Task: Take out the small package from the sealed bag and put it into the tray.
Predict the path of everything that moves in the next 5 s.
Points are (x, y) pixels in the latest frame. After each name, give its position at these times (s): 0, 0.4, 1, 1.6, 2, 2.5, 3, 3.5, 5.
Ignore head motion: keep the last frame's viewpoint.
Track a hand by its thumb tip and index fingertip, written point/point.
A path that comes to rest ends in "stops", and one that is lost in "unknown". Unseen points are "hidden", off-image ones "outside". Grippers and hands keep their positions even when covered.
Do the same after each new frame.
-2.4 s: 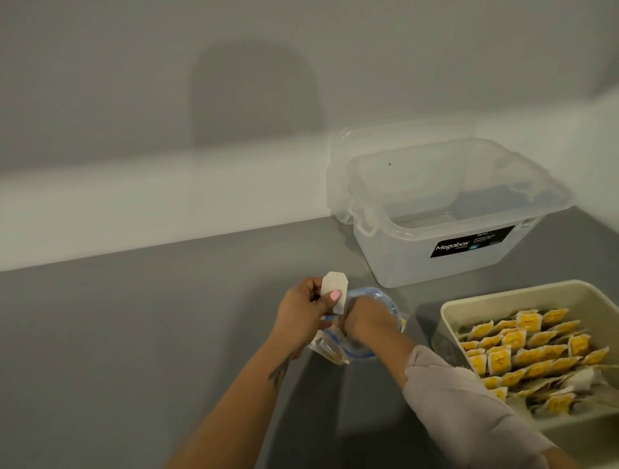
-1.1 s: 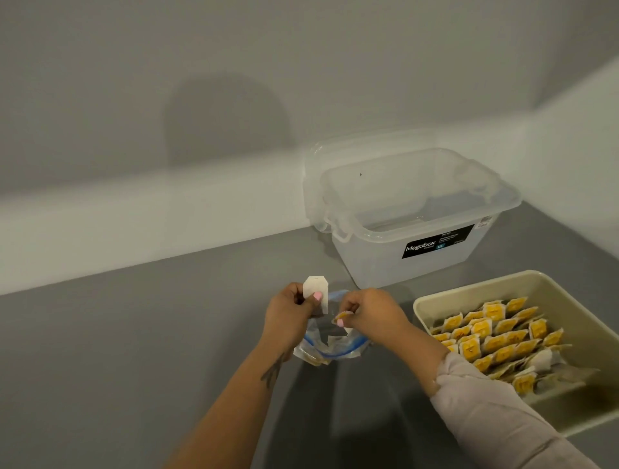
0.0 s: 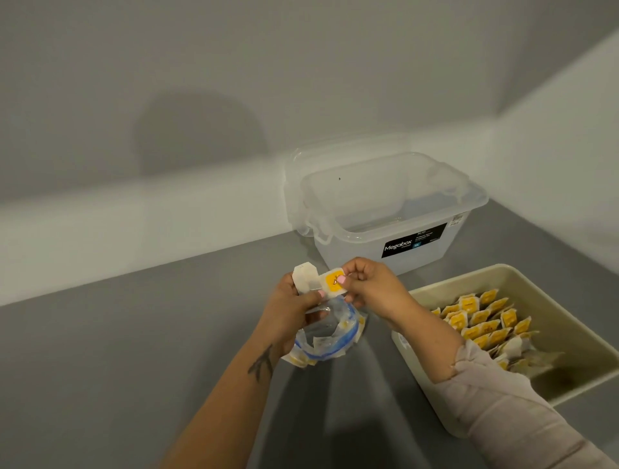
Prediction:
tea bag showing white back: (307, 278) (324, 271) (427, 288) (420, 332) (415, 341) (420, 338) (428, 339) (437, 336) (454, 385)
tea bag with yellow tag: (332, 282) (356, 287) (472, 307) (502, 378) (484, 386) (473, 387) stops
left hand: (325, 288)/(314, 272) (344, 278)/(324, 267) (458, 303)/(428, 285) (443, 348)/(423, 331) (435, 355)/(414, 332) (441, 352)/(414, 328) (444, 352)/(422, 331) (456, 352)/(428, 329) (446, 369)/(437, 335)
right hand: (337, 279)/(339, 280) (361, 289)/(359, 287) (480, 312)/(486, 307) (507, 364)/(496, 360) (485, 372)/(475, 369) (482, 372)/(471, 368) (483, 368)/(477, 371) (484, 372)/(478, 366) (457, 368)/(446, 368)

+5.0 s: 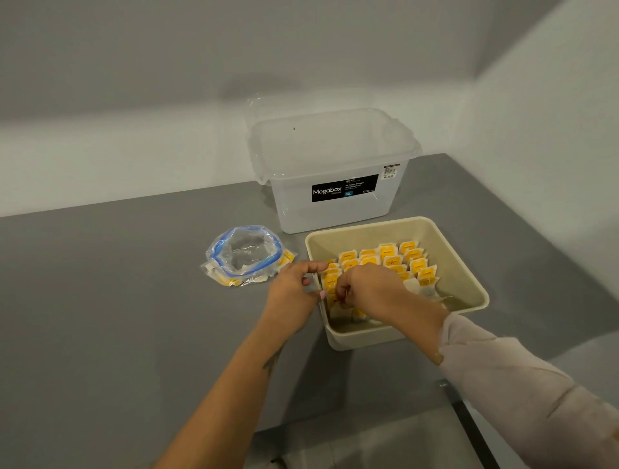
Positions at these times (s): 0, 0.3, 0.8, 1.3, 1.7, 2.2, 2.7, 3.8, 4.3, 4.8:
clear zip bag with blue seal: (248, 255) (248, 255) (248, 255) (248, 255) (248, 252) (238, 269) (248, 259) (249, 272) (243, 267) (240, 269)
tea bag with yellow tag: hidden hidden hidden hidden hidden hidden hidden (241, 268) (251, 230) (240, 224)
left hand: (326, 289)/(327, 262) (327, 289)/(327, 264) (325, 280)/(326, 260) (261, 249)/(268, 240) (243, 239)/(247, 211) (232, 249)/(225, 232) (235, 237)/(235, 227) (232, 248)/(235, 240) (240, 213)/(247, 220) (242, 228)/(241, 224)
right hand: (343, 293)/(336, 293) (345, 292)/(335, 293) (339, 290)/(344, 286) (303, 255)/(312, 252) (252, 258)/(256, 258) (257, 250)/(270, 235) (258, 236)/(265, 220) (250, 262)/(249, 260) (254, 227)/(256, 226) (255, 251)/(257, 252)

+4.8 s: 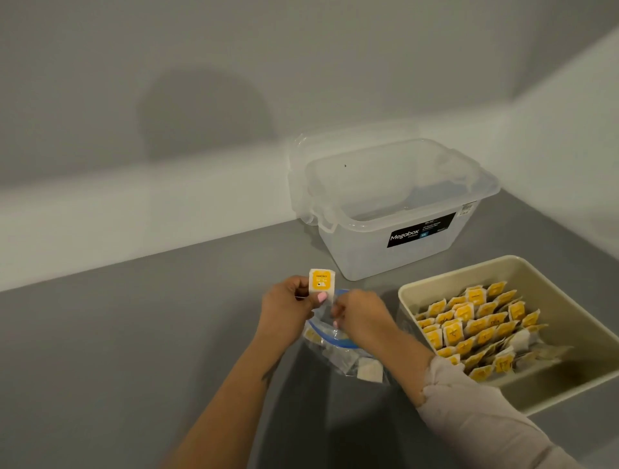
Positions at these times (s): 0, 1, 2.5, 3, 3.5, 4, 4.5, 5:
clear zip bag with blue seal: (340, 344) (341, 346) (372, 342) stops
tea bag with yellow tag: (321, 285) (316, 292) (397, 268) (463, 283) (459, 302) (453, 307) stops
tea bag with yellow tag: hidden hidden (416, 269) (517, 304) (480, 389) (468, 394) stops
left hand: (326, 290)/(321, 284) (318, 297)/(312, 290) (405, 282)/(402, 272) (448, 283)/(456, 287) (444, 300)/(453, 298) (439, 307)/(442, 303) (455, 318)/(437, 303) (453, 321)/(438, 304)
right hand: (336, 312)/(333, 311) (315, 316)/(327, 310) (416, 263)/(421, 264) (519, 289)/(532, 289) (482, 369)/(476, 371) (467, 373)/(465, 377) (464, 370)/(463, 373) (462, 372)/(460, 375)

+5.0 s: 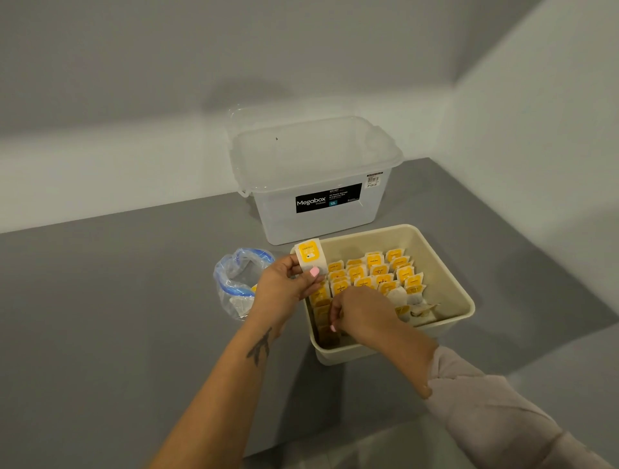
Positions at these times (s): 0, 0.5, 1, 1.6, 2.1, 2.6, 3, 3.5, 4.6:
clear zip bag with blue seal: (240, 281) (240, 281) (240, 281) (240, 281) (240, 281) (240, 281) (255, 292) (248, 291) (235, 301)
tea bag with yellow tag: (311, 256) (338, 264) (362, 306) (353, 328) (355, 332) (353, 328) stops
left hand: (317, 270)/(312, 257) (340, 275)/(332, 259) (334, 283)/(329, 262) (306, 262)/(298, 247) (305, 269)/(305, 259) (302, 273)/(297, 253) (254, 245)/(262, 228) (245, 265)/(258, 266) (236, 299)/(235, 262)
right hand: (329, 317)/(328, 320) (342, 257)/(338, 240) (359, 293)/(357, 292) (350, 317)/(347, 318) (351, 318)/(349, 321) (351, 313)/(352, 309) (330, 287)/(334, 280) (259, 263)/(262, 260) (243, 277)/(249, 275)

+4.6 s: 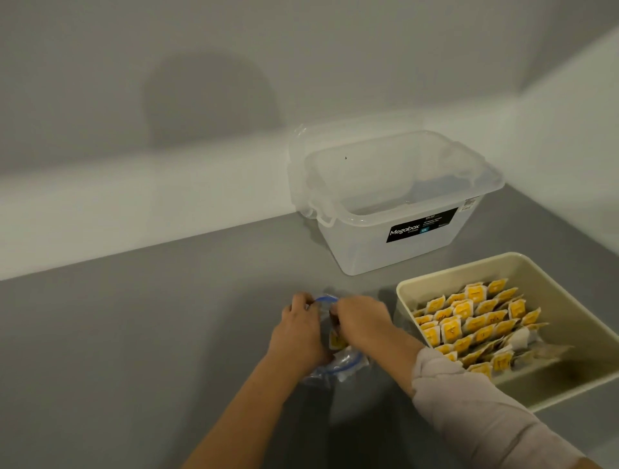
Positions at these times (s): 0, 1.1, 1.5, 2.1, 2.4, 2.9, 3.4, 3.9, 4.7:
tea bag with yellow tag: (338, 339) (314, 303) (300, 287) (327, 271) (357, 266) (448, 272) (509, 284) (458, 287) (462, 294)
tea bag with yellow tag: hidden hidden (329, 325) (350, 272) (377, 266) (469, 261) (537, 284) (536, 348) (507, 376)
left hand: (335, 347)/(323, 301) (317, 297)/(313, 306) (300, 281)/(302, 284) (340, 268)/(346, 270) (368, 271)/(376, 266) (443, 258)/(463, 268) (546, 299)/(524, 277) (464, 291)/(468, 282) (468, 298)/(463, 284)
right hand: (335, 319)/(338, 315) (333, 336)/(337, 326) (327, 316)/(322, 304) (353, 266)/(352, 271) (394, 254)/(380, 245) (488, 256)/(488, 260) (543, 279)/(541, 271) (551, 338)/(542, 331) (515, 359)/(512, 365)

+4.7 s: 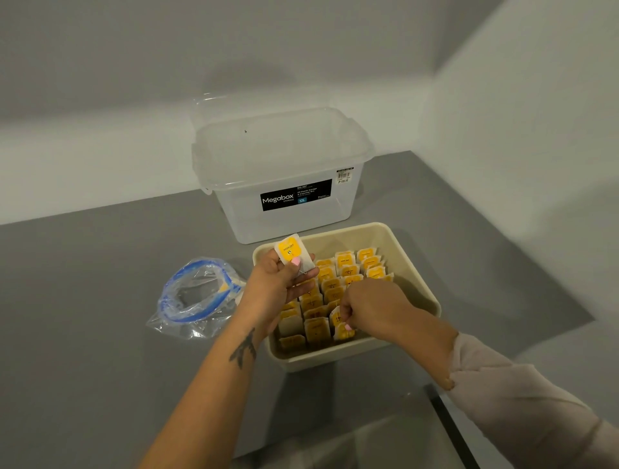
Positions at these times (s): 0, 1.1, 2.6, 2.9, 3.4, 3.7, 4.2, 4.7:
tea bag with yellow tag: (294, 253) (302, 259) (372, 323) (369, 319) (369, 321) stops
left hand: (296, 256)/(300, 245) (314, 272)/(308, 254) (289, 265)/(291, 240) (289, 267)/(289, 240) (290, 268)/(290, 241) (287, 266)/(290, 242) (213, 247)/(231, 229) (211, 271)/(223, 262)
right hand: (346, 314)/(343, 320) (344, 327)/(346, 316) (374, 312)/(368, 312) (369, 306)/(365, 306) (372, 310)/(368, 308) (373, 316)/(378, 303) (334, 290)/(340, 276) (212, 268)/(216, 261)

